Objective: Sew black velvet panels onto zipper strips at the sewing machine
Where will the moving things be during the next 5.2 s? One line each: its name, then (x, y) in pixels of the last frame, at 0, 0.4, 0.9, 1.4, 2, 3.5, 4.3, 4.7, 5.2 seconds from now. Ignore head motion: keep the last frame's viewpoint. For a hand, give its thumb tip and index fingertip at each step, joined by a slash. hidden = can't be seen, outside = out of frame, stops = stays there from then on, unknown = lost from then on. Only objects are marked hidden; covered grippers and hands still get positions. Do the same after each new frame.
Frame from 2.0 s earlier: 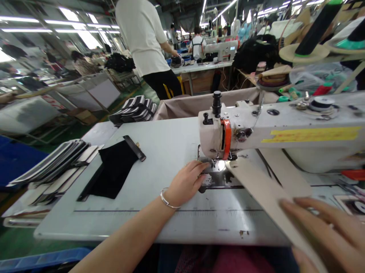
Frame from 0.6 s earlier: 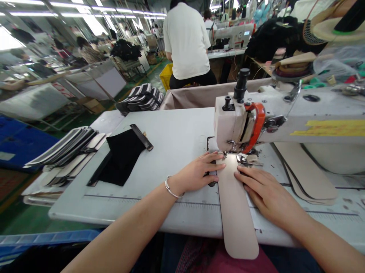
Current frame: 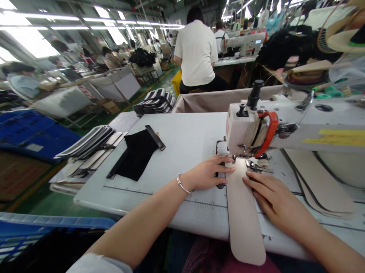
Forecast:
beige rounded strip: (244, 209) (242, 201) (244, 207) (243, 208) (252, 214) (253, 213) (252, 211) (251, 211) (249, 196)
black velvet panel with zipper: (140, 149) (136, 146) (150, 142) (199, 207) (221, 204) (227, 192) (224, 199) (223, 200) (223, 187)
left hand: (231, 184)/(240, 172) (165, 145)/(174, 142) (139, 122)/(132, 106) (216, 173)/(216, 170) (231, 163)/(232, 164) (236, 205)/(242, 203) (236, 175)/(239, 168) (235, 175)/(238, 172) (244, 235)/(247, 223)
right hand: (258, 195)/(246, 181) (257, 198)/(247, 182) (254, 190)/(244, 181) (242, 186)/(232, 174) (243, 185)/(236, 173) (249, 194)/(238, 181) (250, 194)/(238, 180) (249, 194)/(238, 182) (262, 226)/(250, 210)

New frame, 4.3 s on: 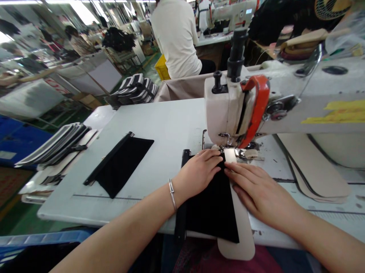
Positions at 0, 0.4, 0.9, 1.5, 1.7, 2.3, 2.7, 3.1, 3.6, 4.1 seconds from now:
beige rounded strip: (240, 206) (239, 206) (236, 191) (237, 191) (237, 187) (233, 171) (232, 162) (232, 161) (231, 157) (230, 154)
black velvet panel with zipper: (208, 199) (207, 199) (207, 184) (206, 185) (205, 178) (203, 162) (203, 157) (204, 156) (203, 150) (200, 139)
left hand: (222, 168)/(225, 160) (221, 168)/(225, 164) (230, 237)/(233, 221) (226, 241)/(232, 234) (226, 211)/(233, 199) (221, 176)/(229, 167) (224, 187)/(227, 180) (223, 193)/(227, 190) (221, 184)/(227, 182) (220, 166)/(223, 165)
right hand: (237, 188)/(224, 173) (236, 188)/(225, 175) (251, 222)/(237, 206) (253, 240)/(233, 224) (252, 249)/(229, 232) (245, 219)/(227, 205) (242, 205)/(226, 191) (244, 205)/(230, 195) (240, 202)/(228, 189) (235, 185)/(226, 171)

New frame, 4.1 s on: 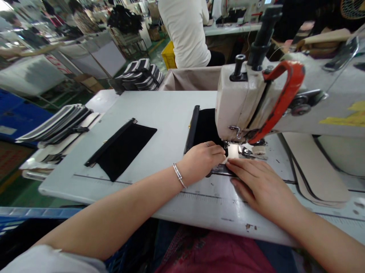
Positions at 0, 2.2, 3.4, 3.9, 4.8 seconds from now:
black velvet panel with zipper: (204, 132) (196, 108) hidden hidden hidden
black velvet panel with zipper: (122, 149) (122, 149) (122, 149) (122, 149) (177, 184)
beige rounded strip: (315, 167) (296, 198) (231, 198) stops
left hand: (222, 161)/(224, 161) (210, 129)/(212, 131) (214, 156)/(222, 155) (180, 150)/(188, 145) (192, 151)/(191, 149)
right hand: (235, 180)/(227, 166) (313, 243)/(315, 205) (247, 179)/(233, 167) (245, 182)/(234, 169) (230, 171)/(221, 160)

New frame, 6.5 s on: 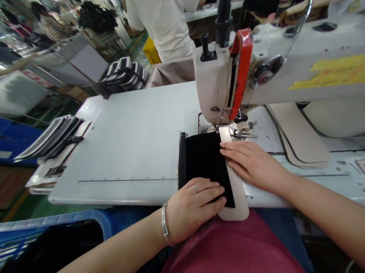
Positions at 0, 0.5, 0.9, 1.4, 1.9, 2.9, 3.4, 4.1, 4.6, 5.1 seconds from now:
black velvet panel with zipper: (205, 165) (207, 174) (206, 176) (206, 174) (203, 159) (201, 152) (200, 136) (199, 139) (199, 137) (197, 127)
beige rounded strip: (236, 178) (236, 181) (236, 181) (234, 179) (230, 163) (229, 156) (226, 142) (226, 143) (225, 141) (225, 137)
left hand: (219, 208)/(230, 204) (215, 151)/(218, 140) (215, 149)/(218, 139) (214, 146)/(218, 137) (222, 205)/(228, 199) (217, 165)/(225, 153) (219, 161)/(223, 152) (218, 169)/(222, 169) (217, 168)/(220, 168) (215, 154)/(220, 153)
right hand: (230, 162)/(219, 153) (230, 164)/(219, 153) (230, 163)/(219, 152) (230, 160)/(220, 150) (247, 199)/(235, 190) (244, 197)/(224, 188) (238, 177)/(222, 168) (242, 180)/(224, 172) (238, 181)/(223, 169) (231, 167)/(221, 157)

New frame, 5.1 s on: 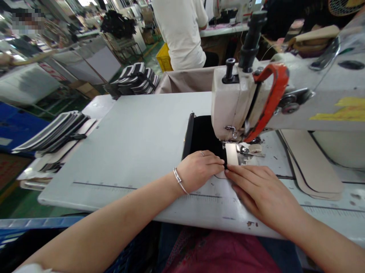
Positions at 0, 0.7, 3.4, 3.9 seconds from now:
black velvet panel with zipper: (204, 139) (200, 126) hidden hidden
beige rounded strip: (310, 163) (310, 163) (241, 207) (233, 199)
left hand: (220, 170)/(225, 170) (217, 148)/(223, 150) (215, 165)/(223, 162) (211, 162)/(216, 156)
right hand: (236, 187)/(226, 174) (231, 169)/(225, 155) unknown

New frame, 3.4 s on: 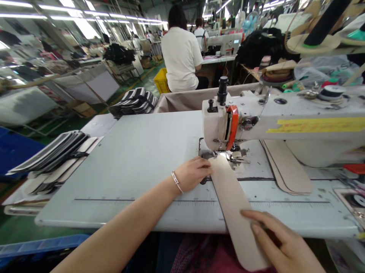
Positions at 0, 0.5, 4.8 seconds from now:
beige rounded strip: (233, 206) (226, 201) hidden
left hand: (210, 173)/(216, 170) (207, 171)/(211, 166) outside

